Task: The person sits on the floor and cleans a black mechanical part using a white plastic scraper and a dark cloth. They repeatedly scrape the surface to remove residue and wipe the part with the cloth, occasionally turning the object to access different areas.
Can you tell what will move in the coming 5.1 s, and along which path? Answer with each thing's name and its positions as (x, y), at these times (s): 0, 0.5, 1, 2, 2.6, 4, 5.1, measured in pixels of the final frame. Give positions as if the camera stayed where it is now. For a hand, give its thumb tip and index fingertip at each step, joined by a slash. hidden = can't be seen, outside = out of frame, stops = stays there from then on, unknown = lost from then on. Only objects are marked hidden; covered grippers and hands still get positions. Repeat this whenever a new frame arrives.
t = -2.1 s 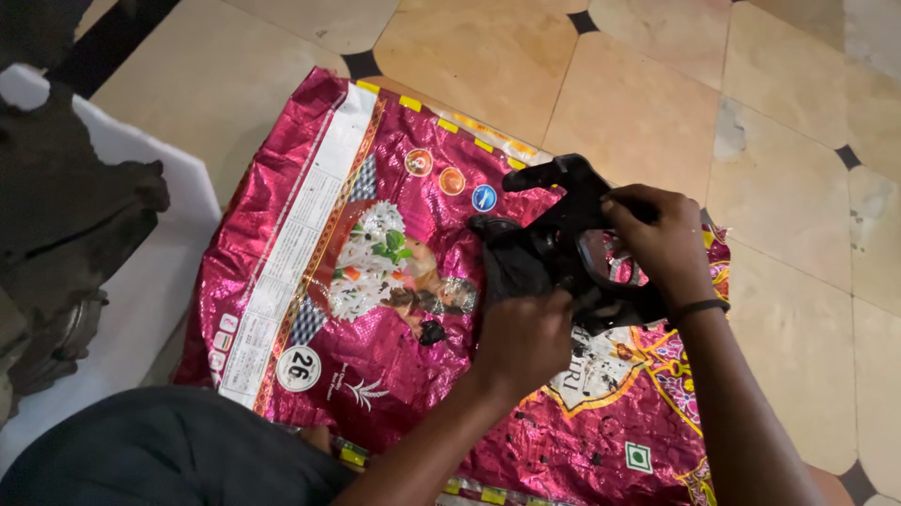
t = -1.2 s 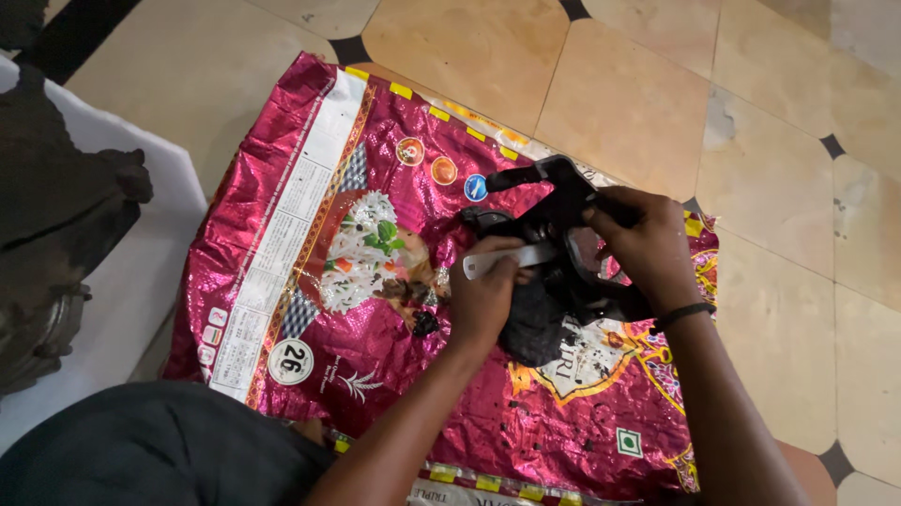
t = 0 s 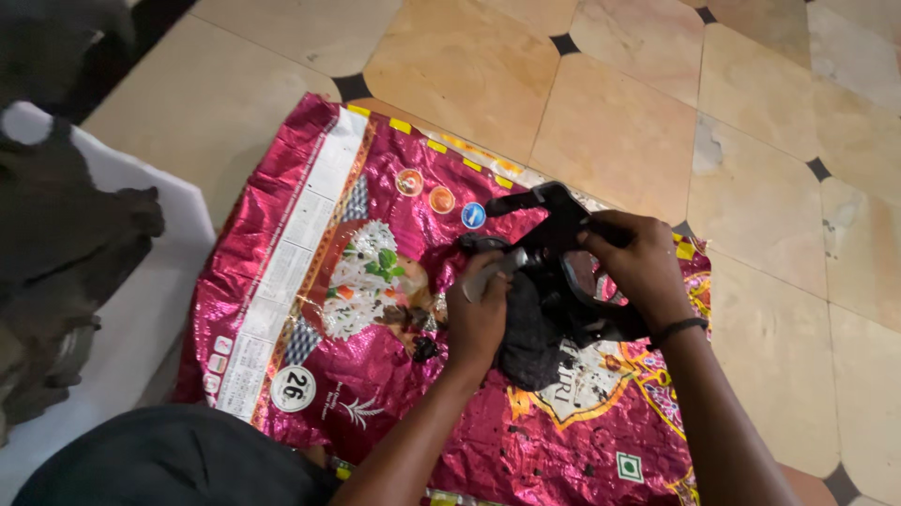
black mechanical part: (563, 257) (564, 250) (570, 246) (571, 245) (561, 247) (574, 250) (588, 269)
flat whitish scraper blade: (496, 271) (503, 249) (528, 265) (534, 267) (527, 277) (472, 272) (454, 231)
left hand: (498, 276)/(502, 259) (513, 249)/(523, 240) (542, 254)/(545, 229) (538, 262)/(546, 236) (523, 281)/(533, 234) (473, 267)/(475, 248) (457, 223)/(459, 219)
right hand: (585, 237)/(589, 227) (588, 229)/(592, 219) (619, 216)/(602, 213) (608, 217)/(600, 215) (598, 222)/(589, 217) (608, 213)/(605, 206) (598, 238)/(604, 231)

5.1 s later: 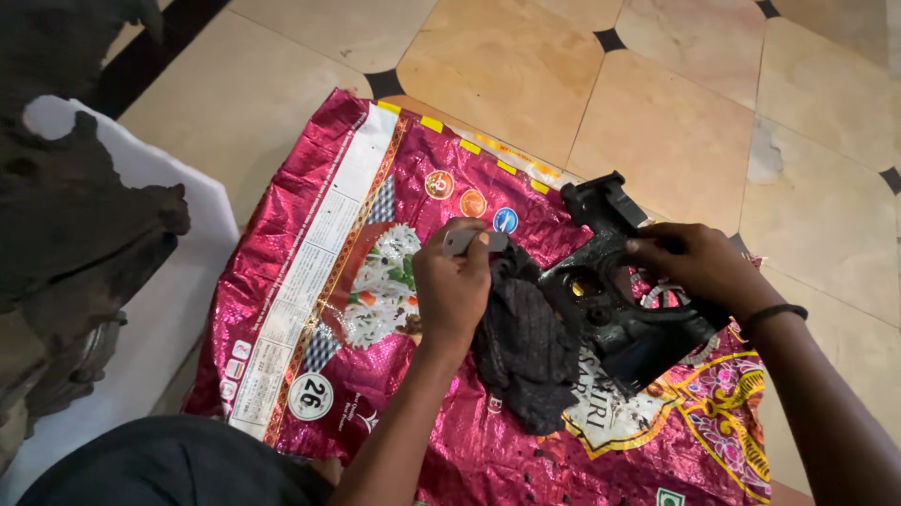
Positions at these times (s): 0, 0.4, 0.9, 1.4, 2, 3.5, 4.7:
black mechanical part: (622, 284) (621, 281) (616, 281) (614, 274) (603, 259) (611, 261) (611, 261)
flat whitish scraper blade: (479, 242) (480, 241) (483, 248) (489, 254) (481, 245) (446, 218) (553, 255)
dark cloth: (524, 342) (524, 342) (524, 342) (524, 342) (524, 342) (524, 342) (543, 285)
left hand: (482, 234)/(484, 229) (490, 239)/(493, 229) (497, 241)/(498, 232) (494, 249)/(501, 239) (484, 248)/(486, 242) (414, 196)/(446, 190) (482, 210)/(549, 207)
right hand: (634, 250)/(640, 242) (637, 281)/(639, 238) (642, 273)/(638, 229) (651, 261)/(637, 220) (638, 249)/(633, 209) (523, 331)/(533, 275) (555, 220)/(568, 200)

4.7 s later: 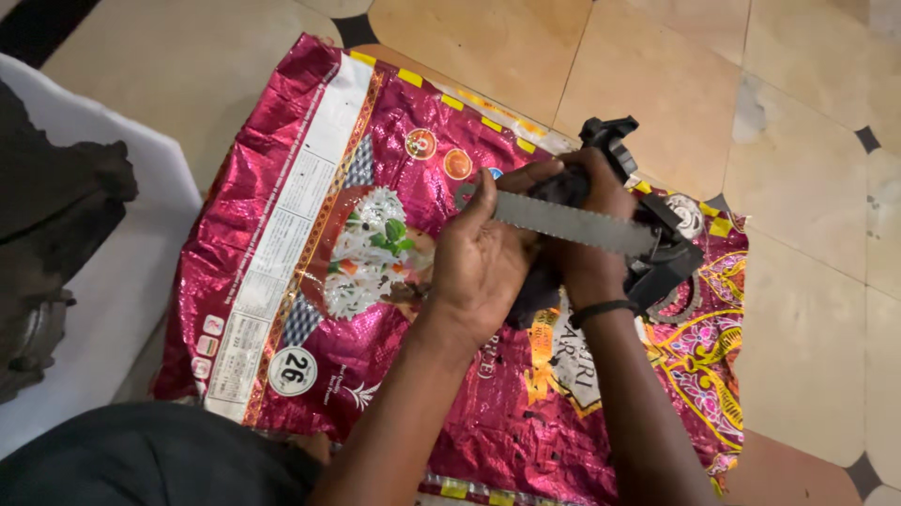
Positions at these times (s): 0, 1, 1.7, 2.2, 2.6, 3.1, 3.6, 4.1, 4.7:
black mechanical part: (648, 232) (639, 236) (628, 232) (626, 239) (627, 229) (620, 224) (616, 229) (626, 229) (627, 228)
flat whitish scraper blade: (558, 221) (563, 241) (530, 248) (540, 244) (571, 257) (532, 239) (526, 240) (553, 250) (559, 243)
dark cloth: (549, 253) (597, 286) stops
left hand: (481, 169)/(555, 167) (571, 237)/(567, 227) (534, 250)/(538, 251) (544, 241)/(543, 238) (571, 258)/(571, 252) (548, 237)/(537, 217) (539, 234)/(538, 231) (567, 247)/(564, 247) (564, 240)/(566, 241)
right hand: (555, 184)/(571, 161) (676, 238)/(716, 234) (667, 243)/(671, 235) (668, 242)/(702, 229) (657, 234)/(689, 213) (660, 238)/(690, 224) (660, 239)/(691, 220) stops

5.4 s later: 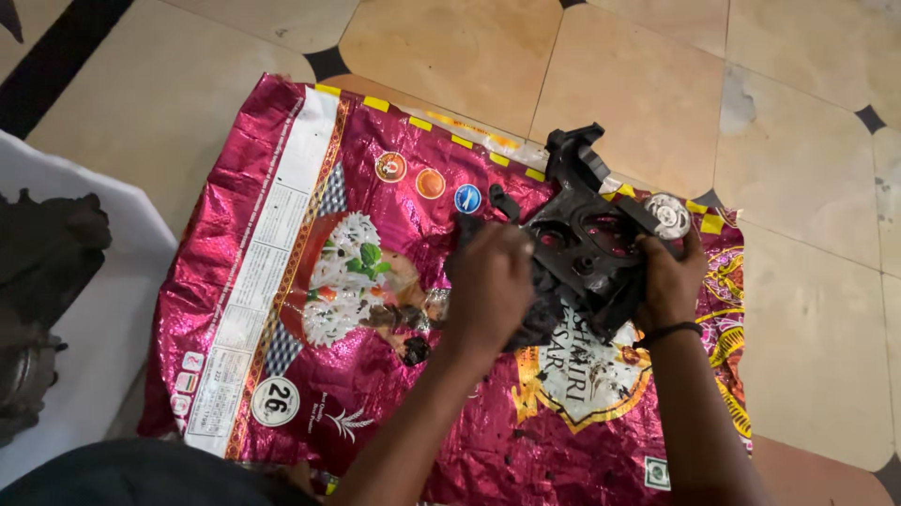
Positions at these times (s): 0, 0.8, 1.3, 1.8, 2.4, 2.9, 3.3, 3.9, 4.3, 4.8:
flat whitish scraper blade: (521, 250) (439, 211) (437, 208) (480, 218) (469, 207) (543, 256) (524, 237) (518, 243) (507, 235) (507, 265)
dark cloth: (535, 306) (535, 306) (510, 308) (518, 294) (719, 351) (635, 336) (626, 328) (638, 320) (629, 320) (617, 342)
left hand: (530, 250)/(527, 249) (454, 207)/(450, 233) (450, 208)/(442, 230) (514, 238)/(519, 236) (476, 207)/(481, 210) (549, 259)/(545, 250) (536, 246)/(530, 249) (533, 249)/(530, 259) (526, 250)/(528, 261) (519, 256)/(517, 264)
right hand: (643, 236)/(671, 209) (682, 242)/(754, 235) (539, 310)/(557, 291) (530, 266)/(567, 231) (749, 311)/(776, 297) (595, 286)/(687, 248) (576, 285)/(678, 245) (578, 287)/(686, 260) (589, 290)/(677, 255) (589, 297)/(658, 260)

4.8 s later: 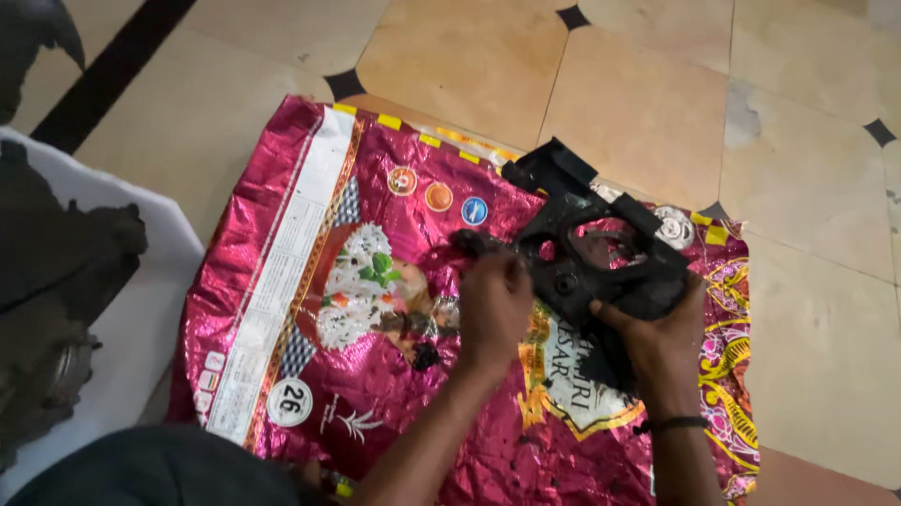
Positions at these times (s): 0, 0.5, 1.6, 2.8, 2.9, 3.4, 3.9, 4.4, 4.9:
flat whitish scraper blade: (512, 268) (506, 252) (510, 266) (551, 309) (554, 315) (499, 279) (512, 279) (492, 278) (507, 281)
left hand: (524, 260)/(523, 268) (514, 250)/(512, 259) (523, 263)/(530, 264) (558, 308)/(556, 301) (559, 312)/(560, 299) (511, 264)/(507, 272) (530, 278)/(529, 286) (518, 277)/(524, 283) (533, 281)/(541, 285)

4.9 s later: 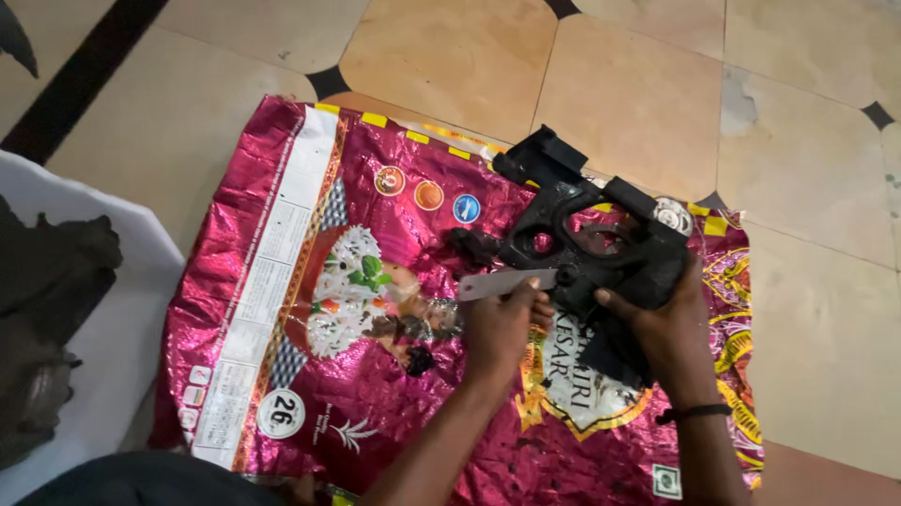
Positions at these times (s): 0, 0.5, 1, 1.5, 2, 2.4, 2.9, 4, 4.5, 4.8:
black mechanical part: (581, 236) (575, 248) (571, 249) (570, 257) (568, 271) (563, 279) (568, 273) (572, 272) (576, 281) (579, 277)
flat whitish scraper blade: (507, 282) (516, 273) (513, 258) (520, 265) (528, 278) (517, 265) (516, 265) (544, 288) (567, 287) (555, 284)
dark cloth: (617, 340) (618, 365) (608, 374) (594, 400) stops
black smartphone: hidden hidden hidden hidden hidden hidden hidden hidden (81, 493) (184, 290)
left hand: (534, 282)/(542, 285) (534, 264)/(531, 268) (521, 254)/(525, 246) (536, 256)/(536, 253) (526, 287)/(524, 283) (518, 262)/(519, 263) (534, 268)/(531, 272) (562, 281)/(563, 286) (574, 282)/(573, 288) (574, 275)/(566, 285)
right hand: (599, 294)/(664, 253) (609, 309)/(644, 271) (673, 326)/(675, 308) (664, 320)/(677, 293) (611, 290)/(629, 256) (609, 304)/(635, 269) (609, 292)/(630, 268) (661, 440)/(642, 406) (356, 318)/(366, 367) (220, 276)/(227, 312)

